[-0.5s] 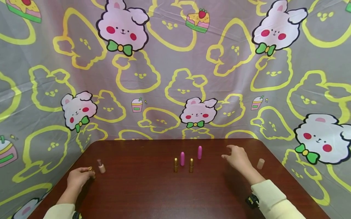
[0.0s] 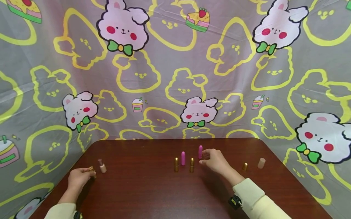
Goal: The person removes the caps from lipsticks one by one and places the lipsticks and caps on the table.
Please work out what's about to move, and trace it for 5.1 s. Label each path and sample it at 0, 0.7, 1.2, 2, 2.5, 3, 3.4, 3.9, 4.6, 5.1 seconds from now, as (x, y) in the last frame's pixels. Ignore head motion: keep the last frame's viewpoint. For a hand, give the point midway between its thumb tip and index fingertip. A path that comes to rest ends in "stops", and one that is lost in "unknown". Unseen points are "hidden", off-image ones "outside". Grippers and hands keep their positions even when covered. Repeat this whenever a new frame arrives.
gold lipstick body: (192, 168) (192, 168) (192, 168) (191, 166) (191, 157) (189, 147) (188, 140) (190, 133) (189, 129) (188, 128)
gold lipstick cap: (192, 161) (192, 161) (192, 161) (193, 158) (195, 151) (196, 142) (197, 137) (200, 131) (199, 129) (199, 128)
left hand: (91, 173) (92, 173) (92, 173) (91, 173) (91, 173) (92, 172) (90, 167) (90, 157) (115, 141) (137, 136)
right hand: (201, 159) (191, 162) (191, 164) (191, 161) (194, 153) (194, 144) (195, 138) (198, 132) (197, 129) (196, 128)

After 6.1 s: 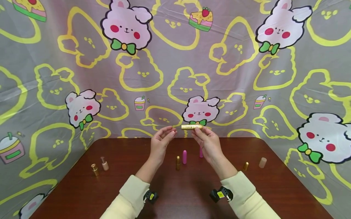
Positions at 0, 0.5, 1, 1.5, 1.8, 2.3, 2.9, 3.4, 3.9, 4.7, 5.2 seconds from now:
gold lipstick body: (187, 127) (185, 128) (183, 129) (182, 130) (174, 128) (166, 129) (160, 133) (154, 134) (148, 136) (145, 138) (142, 142)
gold lipstick cap: (197, 127) (195, 128) (193, 129) (193, 130) (201, 127) (205, 129) (214, 131) (225, 131) (247, 132) (263, 141) (264, 151)
left hand: (173, 130) (182, 131) (183, 131) (183, 131) (172, 130) (164, 132) (158, 135) (153, 133) (148, 135) (144, 139) (142, 141)
right hand: (196, 128) (193, 128) (192, 129) (191, 130) (199, 127) (204, 130) (213, 132) (223, 132) (245, 133) (263, 142) (264, 153)

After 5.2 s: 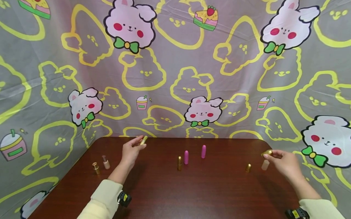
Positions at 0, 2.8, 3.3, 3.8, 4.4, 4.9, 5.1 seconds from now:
gold lipstick body: (144, 141) (130, 153) stops
gold lipstick cap: (267, 153) hidden hidden (273, 180) stops
left hand: (144, 141) (130, 153) stops

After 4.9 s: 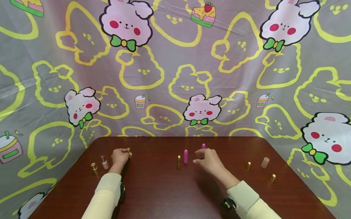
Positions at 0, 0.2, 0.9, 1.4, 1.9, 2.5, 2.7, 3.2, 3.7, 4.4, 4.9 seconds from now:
gold lipstick body: (179, 165) (179, 165) (179, 167) (178, 167) (180, 165) (182, 158) (184, 153) (183, 145) (184, 137) (185, 129) (184, 126)
gold lipstick cap: (179, 158) (179, 158) (179, 158) (179, 159) (181, 157) (184, 152) (186, 148) (189, 139) (192, 133) (195, 126) (195, 125)
left hand: (129, 153) (129, 154) (129, 154) (129, 154) (129, 153) (130, 153) (129, 152) (127, 146) (133, 137) (153, 130) (168, 129)
right hand: (194, 158) (187, 161) (178, 161) (178, 161) (180, 161) (182, 155) (184, 151) (187, 142) (191, 135) (193, 127) (194, 126)

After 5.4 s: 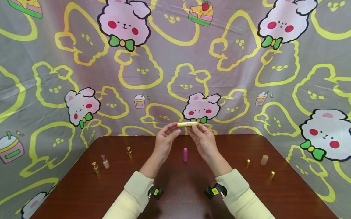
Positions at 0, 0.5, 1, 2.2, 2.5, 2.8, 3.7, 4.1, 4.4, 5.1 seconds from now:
gold lipstick body: (183, 124) (181, 125) (181, 126) (174, 126) (168, 127) (163, 129) (142, 136) (134, 138) (130, 140) (124, 143)
gold lipstick cap: (193, 123) (192, 124) (191, 124) (200, 125) (205, 127) (213, 130) (239, 138) (248, 141) (251, 143) (258, 155)
left hand: (178, 127) (181, 125) (181, 126) (172, 128) (165, 128) (160, 130) (141, 135) (131, 140) (128, 142) (124, 143)
right hand: (192, 124) (191, 124) (190, 124) (200, 126) (204, 128) (212, 130) (238, 139) (246, 141) (252, 144) (258, 159)

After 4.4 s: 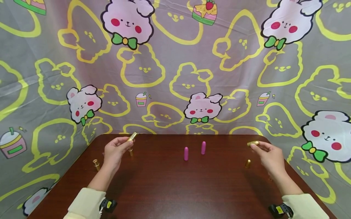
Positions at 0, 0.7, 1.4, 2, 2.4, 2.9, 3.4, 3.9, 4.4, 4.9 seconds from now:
gold lipstick body: (132, 138) (126, 141) (124, 144) (124, 148) (123, 150) (123, 153) (123, 156) stops
gold lipstick cap: (253, 144) (259, 156) (257, 164) (256, 167) (256, 168) (256, 168) (257, 169) (257, 170) (258, 170) hidden
left hand: (130, 140) (126, 141) (124, 145) (124, 150) (123, 151) (122, 154) (122, 156) stops
right hand: (253, 144) (260, 159) (259, 168) (260, 169) (260, 169) (260, 168) (261, 169) (262, 168) (261, 169) (259, 170)

